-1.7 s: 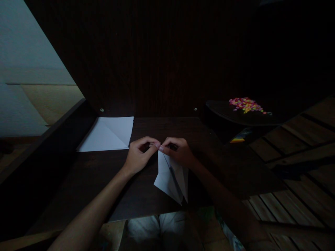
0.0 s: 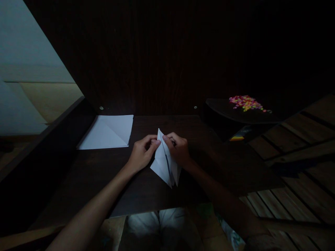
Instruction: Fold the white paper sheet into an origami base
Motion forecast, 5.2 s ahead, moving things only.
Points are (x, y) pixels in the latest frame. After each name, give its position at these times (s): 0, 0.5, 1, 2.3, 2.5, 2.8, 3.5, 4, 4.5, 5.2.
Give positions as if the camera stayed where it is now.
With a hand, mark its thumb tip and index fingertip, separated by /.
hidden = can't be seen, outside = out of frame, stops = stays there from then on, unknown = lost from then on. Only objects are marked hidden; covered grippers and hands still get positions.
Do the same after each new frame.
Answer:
left hand: (160, 143)/(160, 142) (159, 148)/(155, 151) (159, 150)/(159, 141) (164, 171)/(163, 147) (165, 172)/(163, 146) (164, 169)/(162, 145) (167, 167)/(161, 145) (167, 166)/(161, 143) (167, 167)/(161, 142) (168, 161)/(160, 138)
right hand: (164, 138)/(164, 143) (169, 153)/(166, 148) (163, 149)/(168, 146) (167, 173)/(163, 148) (166, 173)/(163, 147) (166, 167)/(162, 147) (161, 147)/(157, 137) (160, 144)/(157, 133) (162, 147)/(158, 139) (163, 149)/(159, 138)

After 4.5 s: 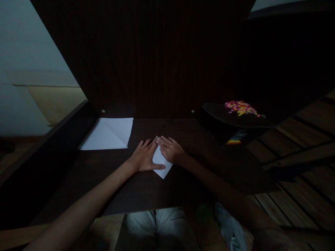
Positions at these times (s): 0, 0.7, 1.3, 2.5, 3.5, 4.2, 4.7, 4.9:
folded white origami paper: (161, 159) (161, 159) (161, 158) (160, 158) (162, 159) (162, 151) stops
left hand: (165, 168)/(160, 144) (165, 163)/(159, 141) (165, 164)/(158, 139) (158, 161)/(159, 145) (163, 178)/(159, 143) (157, 159)/(159, 149) (160, 160)/(159, 149) (163, 161)/(159, 148)
right hand: (161, 149)/(157, 141) (161, 151)/(158, 140) (161, 154)/(158, 142) (163, 159)/(158, 145) (167, 178)/(158, 143) (163, 151)/(163, 143) (167, 154)/(166, 147) (167, 153)/(168, 147)

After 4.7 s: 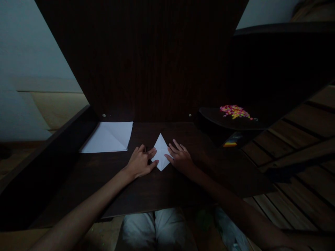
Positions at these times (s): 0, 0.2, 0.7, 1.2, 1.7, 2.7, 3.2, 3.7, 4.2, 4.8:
folded white origami paper: (161, 153) (161, 153) (162, 147) (154, 142) (156, 151) (153, 150) (153, 152) (152, 154) (149, 160) (143, 157)
left hand: (159, 162)/(158, 151) (162, 163)/(158, 150) (159, 155)/(160, 145) (157, 144)/(159, 145) (154, 152)/(151, 150) (158, 155)/(154, 155) (158, 164)/(156, 146) (158, 160)/(156, 143) (158, 157)/(156, 148) (155, 148)/(149, 148)
right hand: (166, 156)/(165, 150) (166, 155)/(167, 149) (166, 142)/(169, 138) (160, 156)/(155, 150) (161, 158)/(156, 156) (164, 143)/(161, 138) (166, 142)/(165, 141) (167, 145)/(165, 144) (164, 149)/(164, 148) (162, 148)/(162, 144)

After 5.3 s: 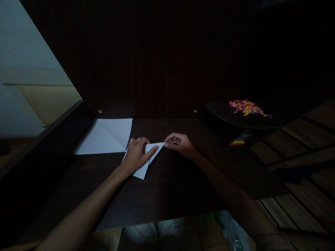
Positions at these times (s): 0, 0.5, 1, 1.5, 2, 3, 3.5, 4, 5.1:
folded white origami paper: (144, 158) (144, 158) (143, 159) (142, 159) (142, 158) (142, 157) (150, 157) (158, 153) (160, 154)
left hand: (156, 147)/(149, 147) (157, 147)/(149, 146) (157, 147)/(150, 146) (157, 148)/(150, 147) (157, 148)/(150, 148) (156, 147)/(150, 148) (153, 146)/(153, 143) (158, 160)/(162, 150) (160, 163)/(163, 149)
right hand: (164, 146)/(165, 142) (164, 146)/(165, 142) (164, 146)/(165, 142) (165, 148)/(165, 145) (164, 147)/(165, 144) (164, 147)/(165, 144) (169, 142)/(170, 143) (175, 141)/(176, 143) (176, 144)/(177, 146)

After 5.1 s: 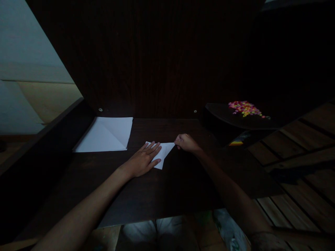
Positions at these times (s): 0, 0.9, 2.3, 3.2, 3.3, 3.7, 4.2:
left hand: (160, 162)/(163, 148) (161, 161)/(162, 148) (154, 167)/(155, 155) (158, 168)/(156, 152) (158, 163)/(157, 151) (155, 152)/(157, 148) (156, 151)/(159, 146)
right hand: (175, 143)/(177, 145) (175, 138)/(182, 139) (169, 164)/(166, 157) (166, 161)/(164, 154) (164, 155)/(162, 150) (165, 147)/(166, 149) (164, 148)/(167, 150)

